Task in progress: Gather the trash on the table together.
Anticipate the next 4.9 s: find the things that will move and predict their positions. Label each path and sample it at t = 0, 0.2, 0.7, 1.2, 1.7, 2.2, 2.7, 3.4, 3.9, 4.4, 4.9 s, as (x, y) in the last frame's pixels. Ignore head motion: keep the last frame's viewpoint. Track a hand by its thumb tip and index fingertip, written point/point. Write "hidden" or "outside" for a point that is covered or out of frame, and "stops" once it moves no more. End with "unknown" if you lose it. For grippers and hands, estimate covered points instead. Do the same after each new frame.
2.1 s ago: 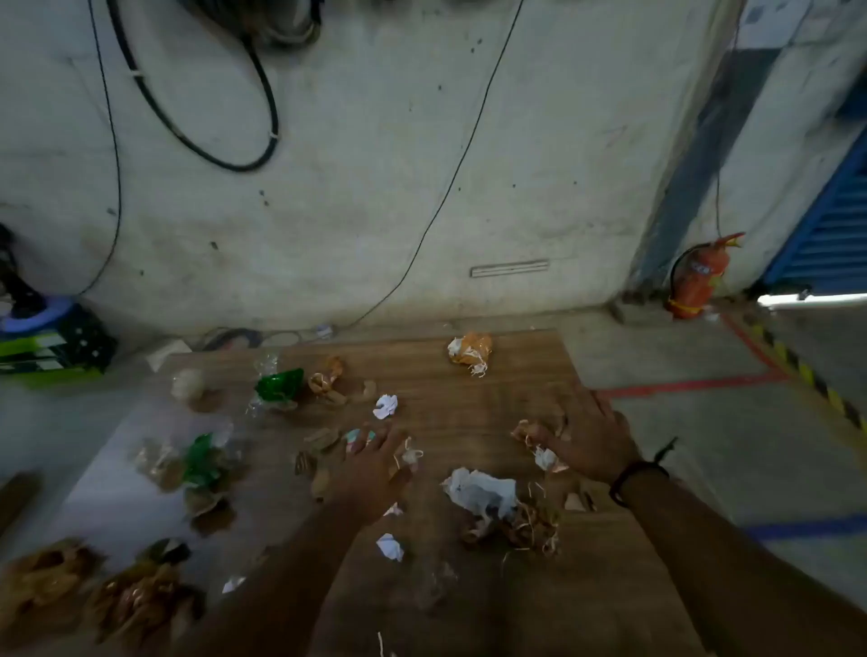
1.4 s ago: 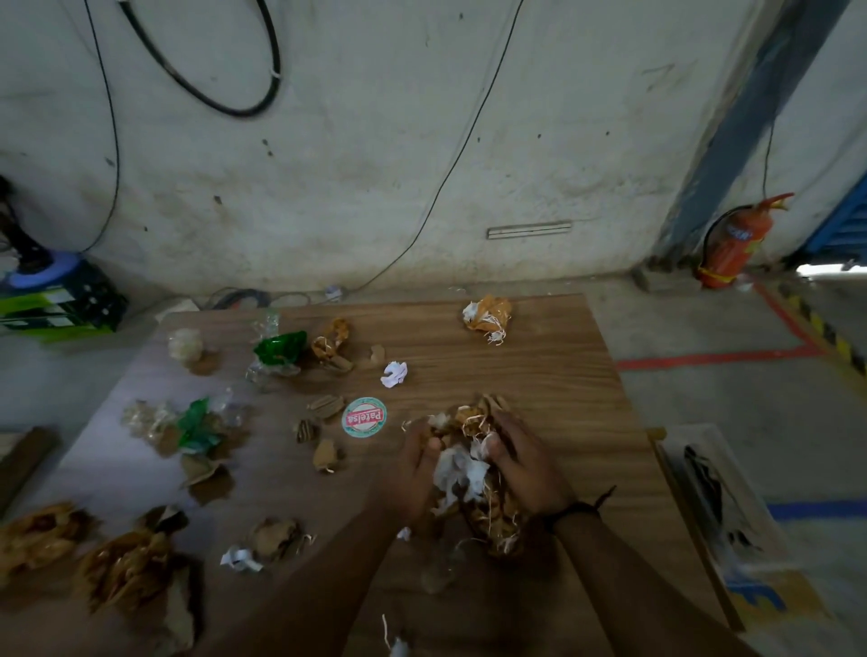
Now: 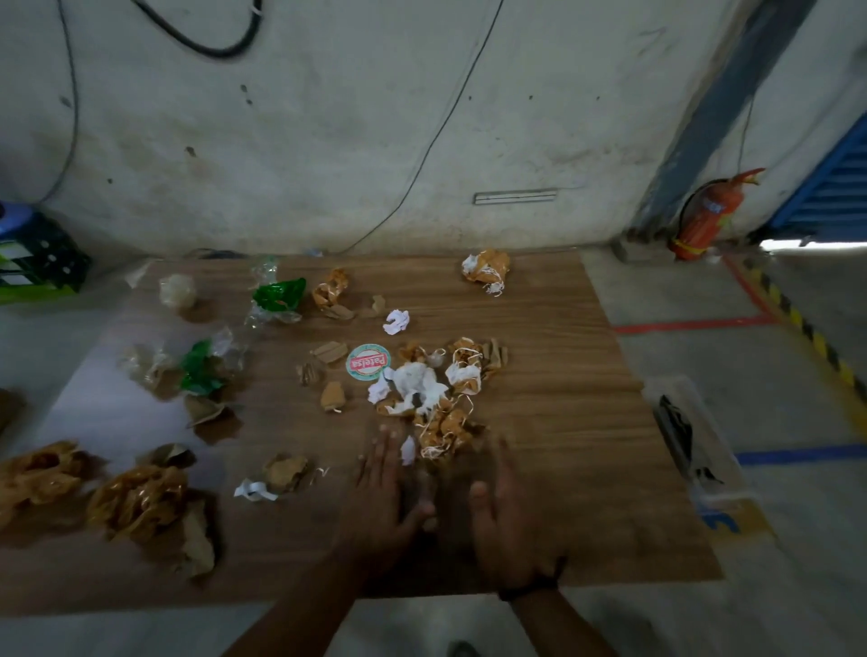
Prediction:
brown tape wad with white paper and string: (486, 270) (486, 270) (486, 270) (486, 270) (486, 270) (486, 270) (486, 270) (470, 304) (467, 328) (478, 341) (447, 372)
large crumpled white tissue: (417, 387) (417, 387) (417, 387) (476, 390) (467, 394) (467, 394) (467, 394) (467, 394) (466, 396) (481, 410) hidden
brown tape scraps tangled with string: (444, 428) (444, 428) (477, 436) (481, 443) (481, 443) (481, 443) (481, 443) (481, 443) (481, 443) (487, 472) (478, 435)
small white paper ball: (396, 321) (396, 321) (396, 321) (396, 321) (405, 315) (432, 316) (432, 316) (432, 316) (440, 343) (433, 345) (433, 345)
left hand: (433, 491)/(397, 428) (388, 470)/(361, 416) (451, 429)/(442, 398) (448, 369)/(433, 349) (397, 304)/(379, 292) (398, 297)/(401, 300) (433, 282)/(430, 290) (450, 265)/(462, 285) (452, 306)/(463, 325) (454, 432)/(406, 412) (451, 385)/(415, 370)
right hand: (476, 474)/(492, 433) (636, 466)/(662, 449) (540, 421)/(545, 396) (535, 364)/(540, 354) (554, 310)/(562, 312) (569, 287)/(572, 294) (514, 302)/(524, 291) (489, 255)/(469, 275) (476, 294)/(460, 306) (494, 310)/(486, 311) (460, 366)/(446, 364)

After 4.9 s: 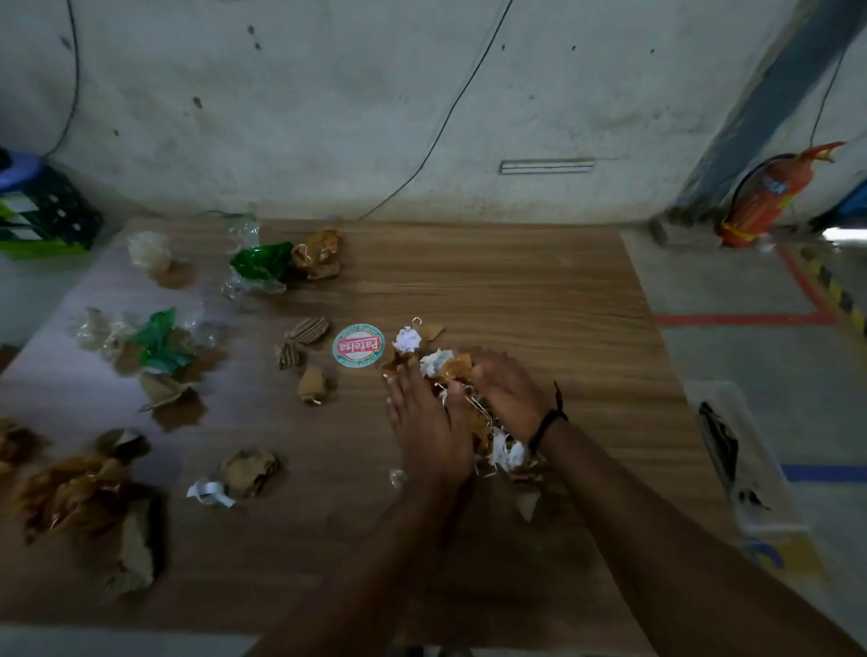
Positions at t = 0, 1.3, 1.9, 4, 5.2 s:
brown tape wad with white paper and string: (448, 364) (448, 331) (450, 301) stops
large crumpled white tissue: hidden (474, 394) (465, 389) (380, 396) (294, 379)
brown tape scraps tangled with string: (482, 440) (465, 454) (462, 450) (363, 465) (235, 440)
crumpled brown tape ball: (73, 496) (73, 496) (73, 496) (156, 457) (249, 319)
long cardboard strip: (134, 549) (134, 549) (134, 549) (184, 525) (197, 491)
small dark cardboard scrap: (121, 443) (121, 443) (121, 443) (86, 449) (138, 426)
left hand: (451, 382)/(411, 359) (432, 312)/(434, 318) (439, 379)/(432, 364) (107, 477)/(110, 454) outside
right hand: (464, 360)/(449, 354) (463, 307)/(453, 314) (488, 389)/(485, 366) (395, 423)/(414, 396) (287, 431)/(354, 394)

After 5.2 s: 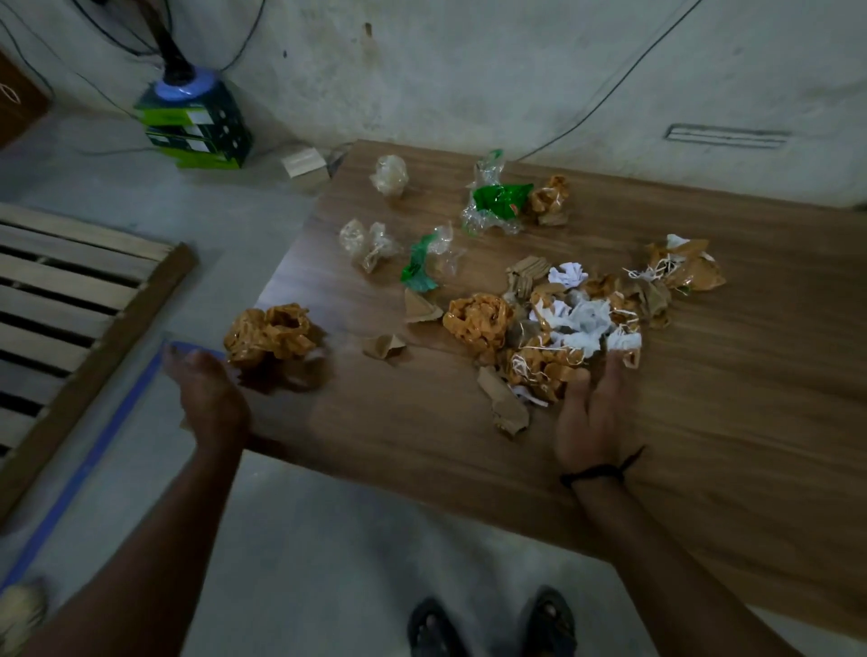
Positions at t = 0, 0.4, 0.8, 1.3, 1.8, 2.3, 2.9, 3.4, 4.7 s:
large crumpled white tissue: (580, 322) (536, 321) (535, 325) (531, 319) (509, 314) (528, 326) (538, 325) (541, 324) (550, 333)
brown tape scraps tangled with string: (539, 368) (480, 352) (470, 353) (480, 320) stops
small green and clear plastic wrapper: (421, 261) (421, 261) (421, 261) (421, 261) (421, 261) (421, 261) (421, 261) (421, 261) (442, 233)
clear plastic ball: (390, 175) (390, 175) (390, 175) (390, 175) (390, 175) (390, 175) (390, 175) (390, 175) (421, 287)
crumpled clear plastic film: (367, 242) (367, 242) (367, 242) (367, 242) (377, 238) (408, 270) stops
looped brown tape wad: (270, 335) (367, 302) (369, 302) (369, 302) (427, 274) (466, 321) stops
left hand: (202, 348)/(182, 344) (370, 362)/(370, 332) (286, 346)/(252, 331) (376, 326)/(373, 308) (397, 285)/(390, 260) (339, 211)/(344, 205) (347, 172)/(340, 166) (349, 158)/(352, 158) (426, 195)/(440, 216)
right hand: (585, 370)/(616, 348) (507, 358)/(531, 337) (500, 356)/(539, 324) (525, 306)/(552, 287) (511, 276)/(522, 268) (582, 263)/(583, 265) (584, 236)/(584, 244) (588, 231)/(581, 235) (612, 249)/(596, 248)

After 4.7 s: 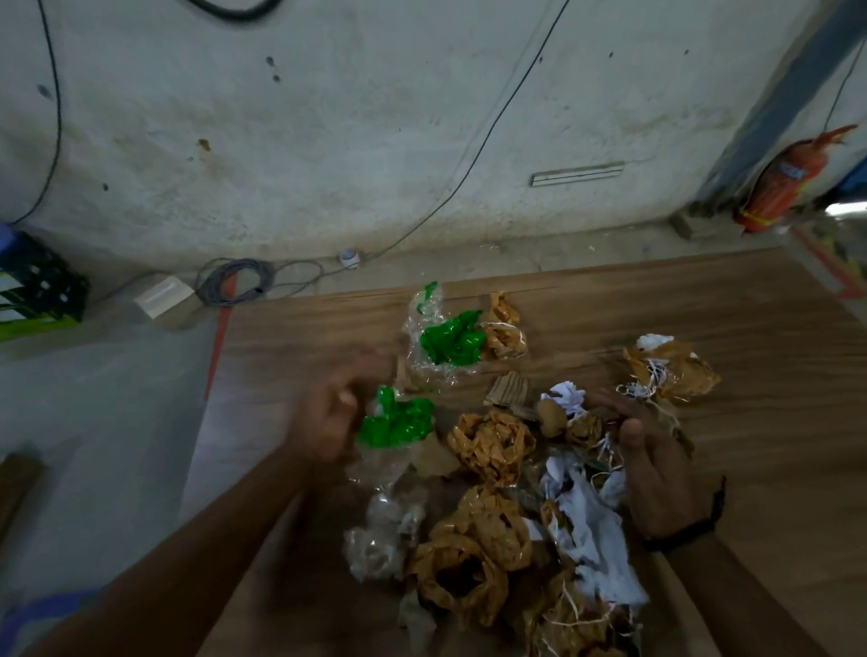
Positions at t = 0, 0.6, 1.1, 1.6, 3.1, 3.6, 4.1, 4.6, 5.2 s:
brown tape wad with white paper and string: (669, 370) (669, 370) (609, 371) (609, 387) (568, 414) (566, 476) (620, 517) (719, 517) (719, 517)
large crumpled white tissue: (591, 528) (643, 584) stops
large green and clear plastic wrapper: (452, 340) (478, 372) (501, 400) (502, 402) (484, 352) (498, 415) (539, 438) (578, 420) (578, 420)
small green and clear plastic wrapper: (396, 420) (434, 443) (434, 443) (434, 443) (448, 433) (458, 442) (483, 456) (413, 470) (469, 434)
twisted brown tape with a string loop: (503, 328) (503, 328) (562, 362) (548, 356) (482, 314) (451, 354) (459, 356) (588, 351) (620, 350)
clear plastic ball: (378, 465) (388, 479) hidden hidden hidden hidden hidden (402, 500) (380, 440)
crumpled clear plastic film: (383, 536) (383, 536) (383, 536) (383, 536) hidden hidden hidden hidden (454, 570)
looped brown tape wad: (471, 555) (471, 555) (471, 555) (471, 555) (471, 555) (471, 555) (471, 555) (471, 555) outside

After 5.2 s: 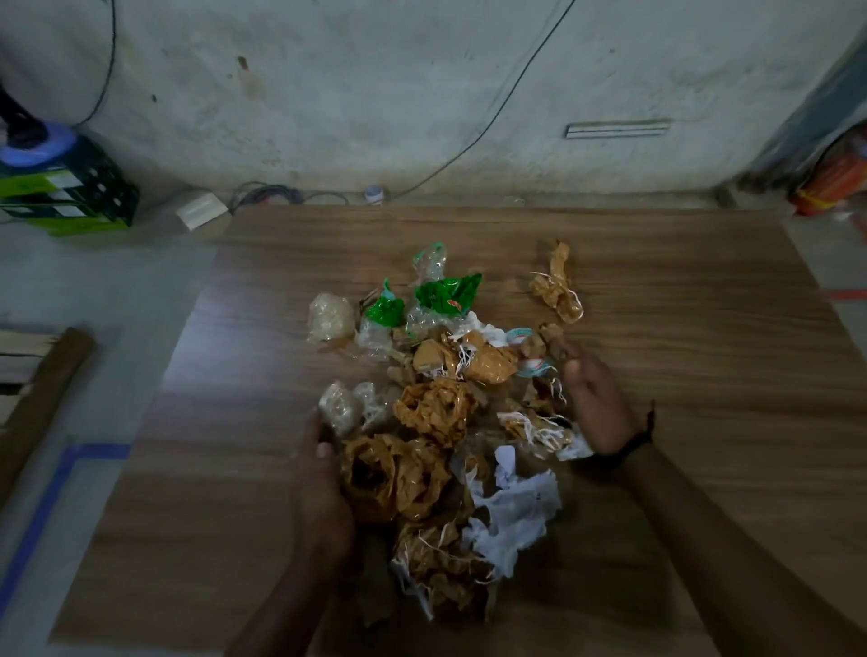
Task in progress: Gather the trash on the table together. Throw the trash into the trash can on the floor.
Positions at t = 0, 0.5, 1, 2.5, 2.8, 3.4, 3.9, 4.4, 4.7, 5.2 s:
large crumpled white tissue: (512, 512) (512, 512) (515, 484) (528, 497) (541, 491) (525, 512) (616, 597) outside hidden outside
brown tape scraps tangled with string: (440, 561) (440, 561) (466, 514) (503, 506) (494, 504) (486, 473) (539, 512) outside outside outside
crumpled clear plastic film: (352, 405) (375, 371) stops
looped brown tape wad: (394, 477) (435, 419) stops
long cardboard strip: (378, 541) (378, 541) hidden hidden (433, 466) hidden hidden hidden hidden hidden
left hand: (324, 436)/(335, 402) (284, 478)/(288, 444) (385, 489)/(348, 448) (457, 480)/(419, 447) (472, 510)/(421, 470) (480, 471)/(473, 445) (561, 491)/(570, 489) outside outside outside
right hand: (565, 356)/(550, 334) (641, 394)/(607, 378) (555, 436)/(550, 411) (536, 435)/(502, 403) (555, 404)/(525, 375) (506, 467)/(484, 455) (574, 496)/(565, 490) outside outside outside

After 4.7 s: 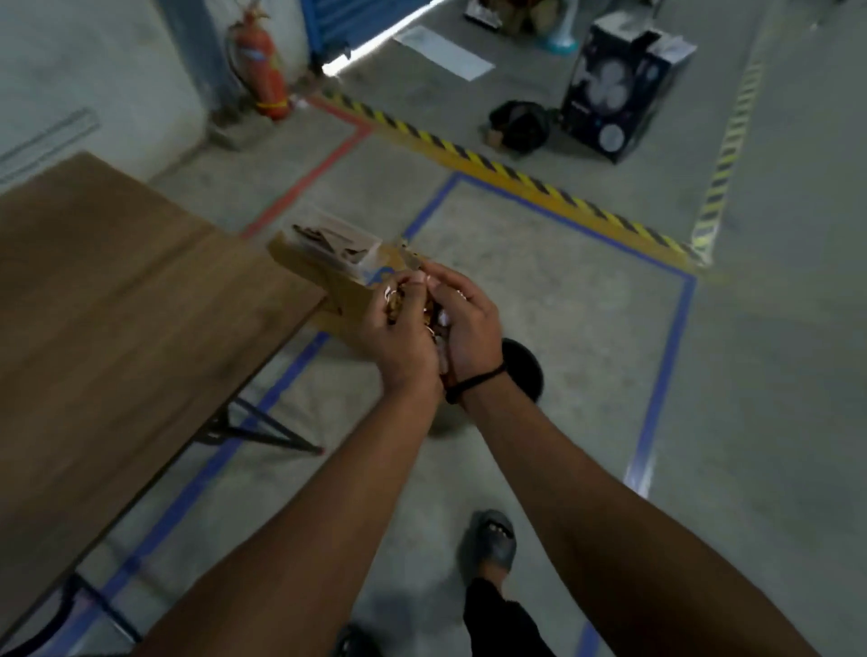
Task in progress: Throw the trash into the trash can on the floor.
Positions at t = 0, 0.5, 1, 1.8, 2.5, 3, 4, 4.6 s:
large crumpled white tissue: (442, 332) (530, 367) (507, 388) (510, 348) hidden hidden hidden hidden
brown tape scraps tangled with string: (413, 303) (525, 343) (493, 379) hidden hidden hidden hidden hidden
left hand: (417, 282)/(421, 280) (524, 328)/(530, 330) (483, 359)/(488, 370) (462, 280)/(480, 274) outside outside outside outside
right hand: (422, 289)/(417, 274) (531, 336)/(524, 335) (534, 358)/(515, 366) (540, 272)/(516, 271) outside outside outside outside

